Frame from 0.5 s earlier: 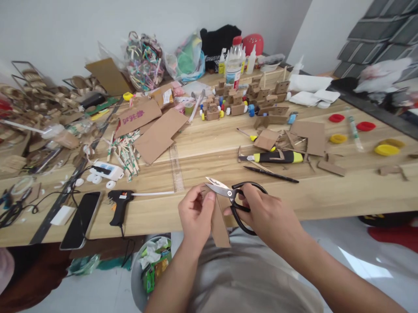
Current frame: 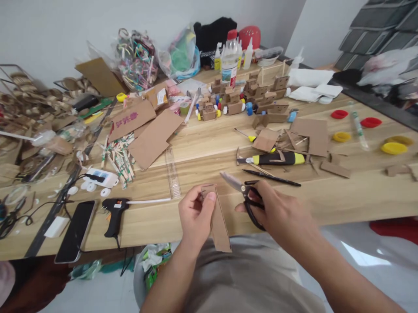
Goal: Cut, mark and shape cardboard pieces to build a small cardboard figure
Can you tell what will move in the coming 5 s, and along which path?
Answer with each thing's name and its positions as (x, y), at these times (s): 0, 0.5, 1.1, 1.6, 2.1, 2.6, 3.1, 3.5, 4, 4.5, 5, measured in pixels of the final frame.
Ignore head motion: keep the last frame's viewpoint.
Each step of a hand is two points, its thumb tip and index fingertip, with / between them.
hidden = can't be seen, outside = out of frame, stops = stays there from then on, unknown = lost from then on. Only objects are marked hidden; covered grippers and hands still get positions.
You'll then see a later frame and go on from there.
black-handled scissors: (248, 194) (231, 190) (248, 181) (255, 183) (241, 220) (240, 221) (236, 228) (245, 224) (251, 217) (234, 227) (253, 206)
narrow cardboard strip: (217, 219) (215, 217) (209, 217) (200, 208) (207, 207) (206, 204) (208, 206) (205, 207) (205, 208) (209, 208) (201, 207)
left hand: (216, 189)/(215, 191) (211, 187)/(212, 189) (206, 189)/(206, 188) (192, 182)/(191, 181) (192, 181)/(195, 177) (193, 181)/(197, 178) (200, 181)/(204, 181) (197, 181)/(200, 179) (197, 183)/(200, 180) (202, 181)/(205, 179) (192, 183)/(196, 181)
right hand: (237, 194)/(250, 203) (228, 193)/(237, 198) (241, 185)/(257, 192) (252, 189)/(268, 190) (217, 226)/(236, 221) (218, 227)/(236, 219) (215, 236)/(235, 226) (219, 230)/(240, 220) (226, 220)/(248, 215) (216, 230)/(235, 223) (239, 210)/(256, 207)

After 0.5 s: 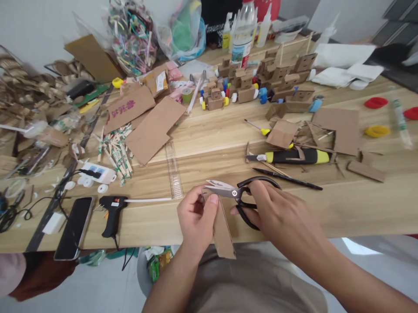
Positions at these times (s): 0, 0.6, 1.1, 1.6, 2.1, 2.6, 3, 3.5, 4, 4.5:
black-handled scissors: (240, 196) (260, 183) (269, 186) (254, 237) (252, 235) (248, 246) (259, 240) (267, 232) (244, 242) (266, 215)
narrow cardboard strip: (221, 226) (215, 225) (204, 215) (213, 216) (211, 212) (213, 215) (210, 215) (210, 216) (215, 216) (205, 215)
left hand: (217, 191)/(218, 192) (211, 193)/(211, 191) (195, 186)/(194, 182) (195, 186)/(199, 179) (196, 187)/(200, 179) (205, 186)/(209, 184) (201, 187)/(205, 181) (201, 188)/(205, 182) (207, 187)/(210, 182) (195, 188)/(199, 184)
right hand: (237, 199)/(247, 203) (251, 186)/(269, 195) (263, 191)/(282, 194) (225, 241)/(245, 231) (225, 240)/(245, 228) (221, 252)/(245, 237) (227, 243)/(250, 230) (234, 231)/(260, 224) (222, 241)/(244, 233) (249, 217)/(268, 214)

